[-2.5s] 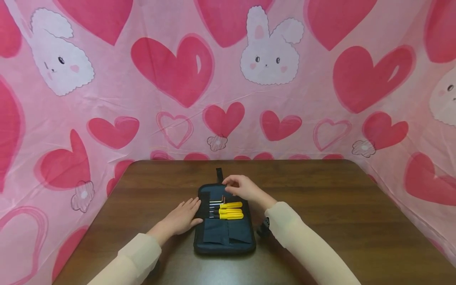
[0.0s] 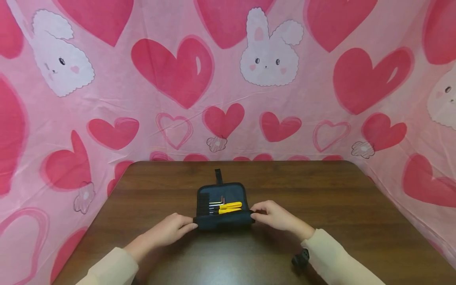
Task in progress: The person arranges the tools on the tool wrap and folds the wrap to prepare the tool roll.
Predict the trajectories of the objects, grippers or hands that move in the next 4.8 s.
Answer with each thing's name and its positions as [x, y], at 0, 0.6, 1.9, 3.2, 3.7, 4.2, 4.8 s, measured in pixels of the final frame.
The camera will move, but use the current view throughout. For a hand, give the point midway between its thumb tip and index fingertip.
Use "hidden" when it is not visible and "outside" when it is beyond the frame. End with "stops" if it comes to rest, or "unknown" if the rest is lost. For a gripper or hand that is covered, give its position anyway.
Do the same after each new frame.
dark blue fabric tool wrap: [223, 208] [223, 205] [223, 206] [223, 204] [222, 197] stops
left hand: [194, 233] [197, 216] [198, 215] [201, 214] [199, 191] stops
right hand: [250, 220] [246, 203] [242, 207] [245, 212] [243, 190] [242, 186] [240, 187]

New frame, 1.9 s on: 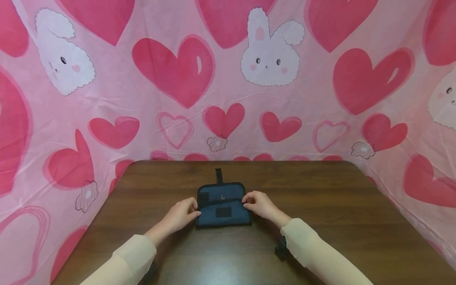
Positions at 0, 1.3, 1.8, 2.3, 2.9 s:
dark blue fabric tool wrap: [223, 206] [223, 203] [222, 196] stops
left hand: [198, 214] [201, 214] [199, 190] stops
right hand: [242, 207] [245, 211] [243, 190] [242, 186] [240, 187]

